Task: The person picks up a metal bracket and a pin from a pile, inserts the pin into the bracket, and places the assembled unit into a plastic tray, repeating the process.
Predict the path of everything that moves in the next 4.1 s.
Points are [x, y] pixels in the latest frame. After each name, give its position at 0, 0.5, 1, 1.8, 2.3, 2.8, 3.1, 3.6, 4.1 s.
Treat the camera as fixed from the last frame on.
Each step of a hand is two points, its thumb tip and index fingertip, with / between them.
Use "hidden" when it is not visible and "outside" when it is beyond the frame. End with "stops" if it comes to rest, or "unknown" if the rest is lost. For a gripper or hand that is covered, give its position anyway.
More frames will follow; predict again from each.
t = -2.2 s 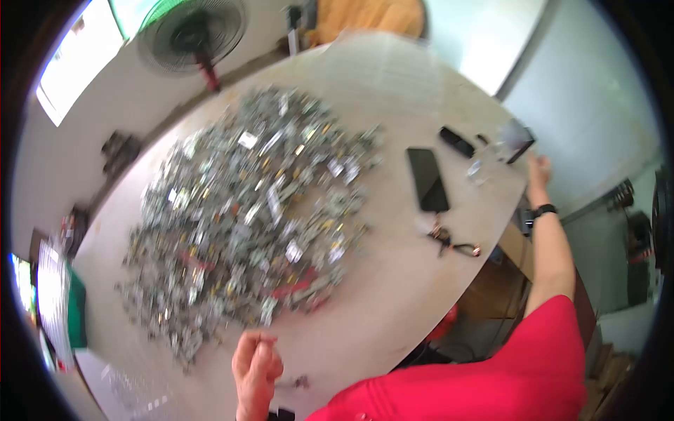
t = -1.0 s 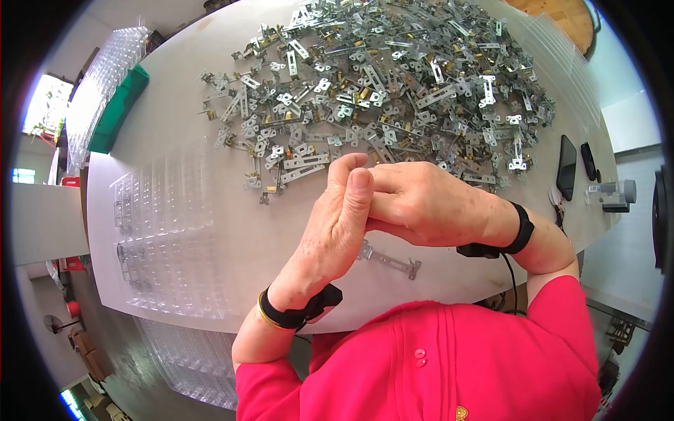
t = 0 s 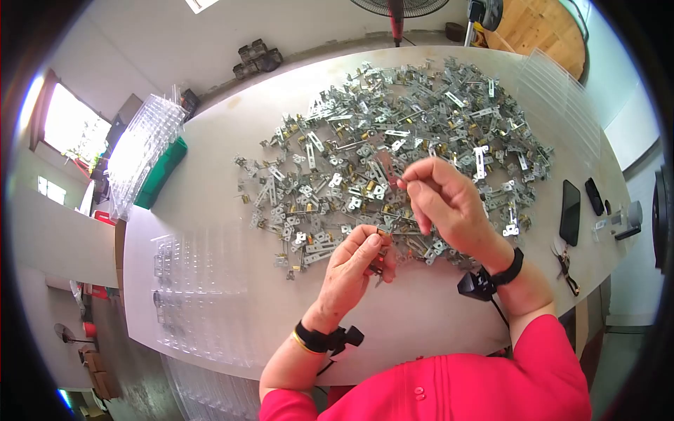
thin metal pin: [401, 180] [386, 232] [381, 239] [382, 241] [386, 230] [391, 218] [386, 236] [391, 239] [393, 242]
slotted metal bracket: [377, 263] [373, 254] [371, 260] [376, 247] [372, 253] [368, 258] [364, 255] [372, 259] [378, 265]
left hand: [373, 236]/[387, 238] [357, 233]/[378, 247] [358, 236]/[372, 250] [374, 245]/[379, 255] [385, 250]/[385, 256] [358, 237]/[378, 249] [346, 233]/[371, 243] [362, 241]/[373, 252] [373, 248]/[379, 260]
right hand: [414, 186]/[403, 186] [398, 239]/[401, 232] [395, 247]/[400, 241] [393, 252]/[387, 231] [395, 250]/[399, 246] [408, 225]/[412, 221] [400, 240]/[403, 235] [407, 242]/[412, 237] [399, 238]/[392, 247]

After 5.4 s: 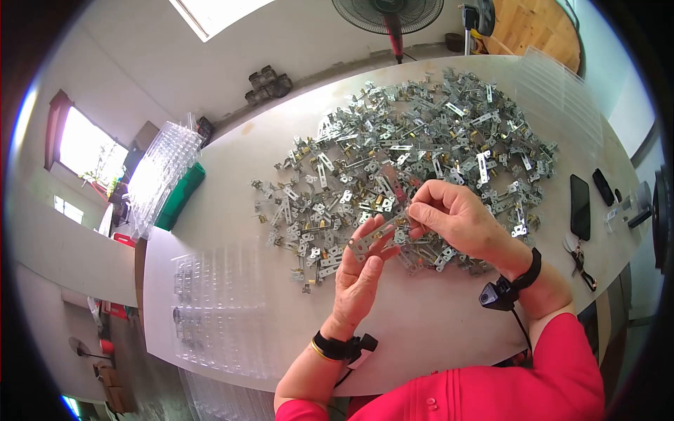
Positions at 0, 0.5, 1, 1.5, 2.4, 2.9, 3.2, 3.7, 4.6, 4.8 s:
thin metal pin: [405, 208] [410, 204] [397, 229] [393, 239] [399, 222] [399, 229] [401, 229] [398, 236] [398, 241] [399, 227]
slotted metal bracket: [378, 234] [369, 230] [386, 254] [388, 261] [377, 256] [384, 255] [384, 256] [396, 252] [390, 257] [399, 250]
left hand: [376, 257]/[374, 220] [351, 229]/[372, 220] [375, 234]/[393, 235] [389, 245]/[396, 241] [365, 232]/[389, 235] [371, 238]/[390, 236] [374, 238]/[389, 238] [401, 254]/[402, 245] [408, 254]/[399, 246] [387, 243]/[390, 237]
right hand: [413, 206]/[414, 214] [415, 210]/[419, 213] [409, 235]/[410, 230] [409, 242]/[408, 224] [414, 228]/[417, 224] [413, 232]/[414, 228] [415, 235]/[419, 230] [416, 238]/[408, 236] [409, 241]/[412, 238] [413, 228]/[415, 227]

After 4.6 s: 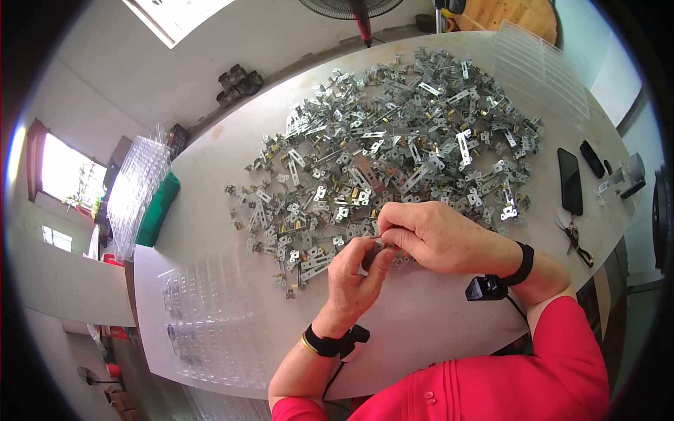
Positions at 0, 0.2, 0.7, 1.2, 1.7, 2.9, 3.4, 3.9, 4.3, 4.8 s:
thin metal pin: [377, 239] [376, 224] [384, 193] [383, 188] [377, 226] [388, 190] [381, 207] [362, 332] [373, 340] [373, 340]
slotted metal bracket: [371, 257] [377, 249] [381, 224] [378, 217] [369, 214] [366, 258] [347, 282] [168, 270] [167, 294] [174, 293]
left hand: [390, 251]/[380, 243] [365, 242]/[368, 235] [367, 247]/[385, 238] [381, 248]/[383, 233] [373, 244]/[359, 230] [396, 256]/[391, 240] [381, 263]/[369, 254] [172, 277]/[172, 280] [169, 301]/[168, 302] [180, 300]/[178, 302]
right hand: [388, 238]/[391, 234] [391, 225]/[393, 223] [393, 197]/[395, 198] [395, 190]/[394, 184] [389, 229]/[392, 223] [398, 194]/[394, 198] [389, 206]/[387, 209] [369, 323]/[373, 322] [380, 336]/[381, 332] [378, 334]/[382, 332]

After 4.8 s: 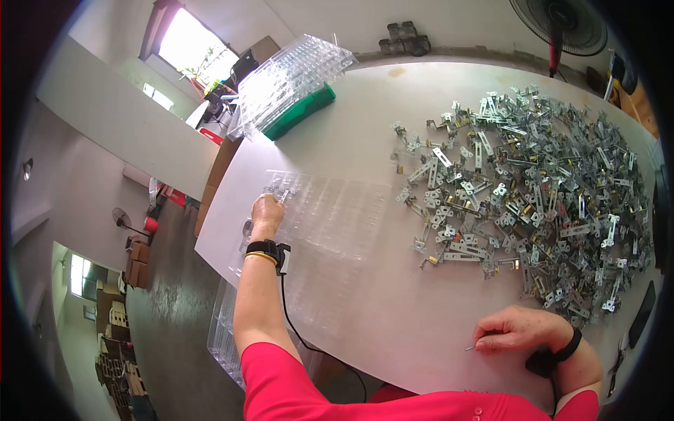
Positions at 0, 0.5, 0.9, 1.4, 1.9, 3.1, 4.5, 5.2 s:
thin metal pin: [470, 349] [470, 348] [477, 365] [501, 376] [504, 375] [541, 241] [534, 255] [542, 241]
slotted metal bracket: [279, 194] [297, 190] hidden hidden hidden hidden hidden hidden
slotted metal bracket: hidden hidden hidden [552, 256] [547, 283] [512, 248] [514, 262] [507, 256]
slotted metal bracket: hidden hidden hidden hidden [564, 287] [530, 276] stops
left hand: [280, 203]/[276, 205] [381, 193]/[377, 188] [499, 259]/[501, 249] [525, 285]/[541, 278] [548, 287]/[560, 283] [518, 237]/[516, 240] [524, 263]/[519, 257] [514, 239]/[511, 244]
right hand: [481, 347]/[479, 345] [479, 346]/[481, 347] [484, 365]/[487, 359] [508, 375]/[508, 369] [514, 373]/[515, 368] [552, 250]/[551, 250] [542, 267]/[543, 262] [552, 253]/[554, 251]

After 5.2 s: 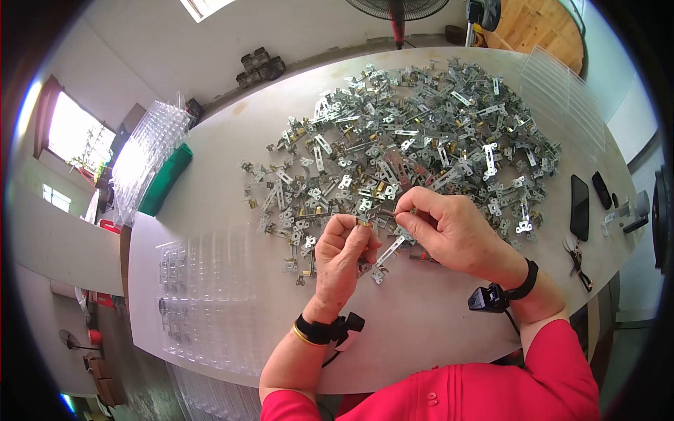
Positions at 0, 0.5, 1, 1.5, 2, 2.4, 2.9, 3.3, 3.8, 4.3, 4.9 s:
thin metal pin: [389, 214] [392, 217] [392, 221] [395, 209] [390, 224] [393, 215] [374, 244] [379, 233] [385, 224] [380, 234] [385, 218]
slotted metal bracket: [364, 242] [369, 244] [390, 233] [405, 241] [384, 238] [374, 224] [365, 235] [362, 247] [368, 253] [377, 251] [362, 247]
left hand: [362, 223]/[364, 228] [370, 230]/[369, 231] [385, 242]/[381, 239] [398, 253]/[393, 247] [389, 241]/[381, 233] [372, 229]/[356, 207] [348, 216]/[357, 211] [350, 223]/[361, 212] [360, 226]/[371, 220] [383, 236]/[382, 219] [349, 223]/[364, 209]
right hand: [405, 219]/[409, 216] [407, 220]/[410, 217] [411, 222]/[400, 222] [403, 216]/[406, 215] [402, 228]/[406, 227] [405, 222]/[410, 215] [395, 265]/[383, 254] [393, 245]/[399, 239] [399, 231]/[404, 226] [396, 241]/[395, 235] [403, 225]/[406, 220]

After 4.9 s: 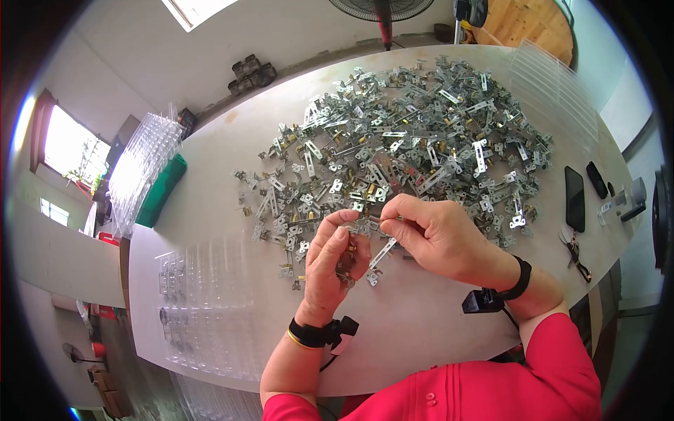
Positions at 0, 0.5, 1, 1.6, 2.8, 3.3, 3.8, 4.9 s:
thin metal pin: [374, 220] [374, 229] [376, 226] [376, 227] [380, 216] [392, 187] [385, 194] [370, 226]
slotted metal bracket: [353, 249] [355, 252] [355, 251] [366, 258] [379, 234] [383, 222] [358, 211] [361, 235]
left hand: [339, 227]/[354, 213] [344, 229]/[358, 215] [345, 229]/[359, 215] [366, 241]/[368, 215] [366, 240]/[358, 208] [361, 241]/[381, 228] [343, 239]/[338, 204] [355, 239]/[366, 231]
right hand: [392, 227]/[395, 222] [391, 230]/[393, 227] [392, 229]/[394, 226] [395, 228]/[382, 224] [393, 222]/[393, 221] [399, 194]/[401, 198] [395, 199]/[395, 203] [388, 229]/[391, 227]

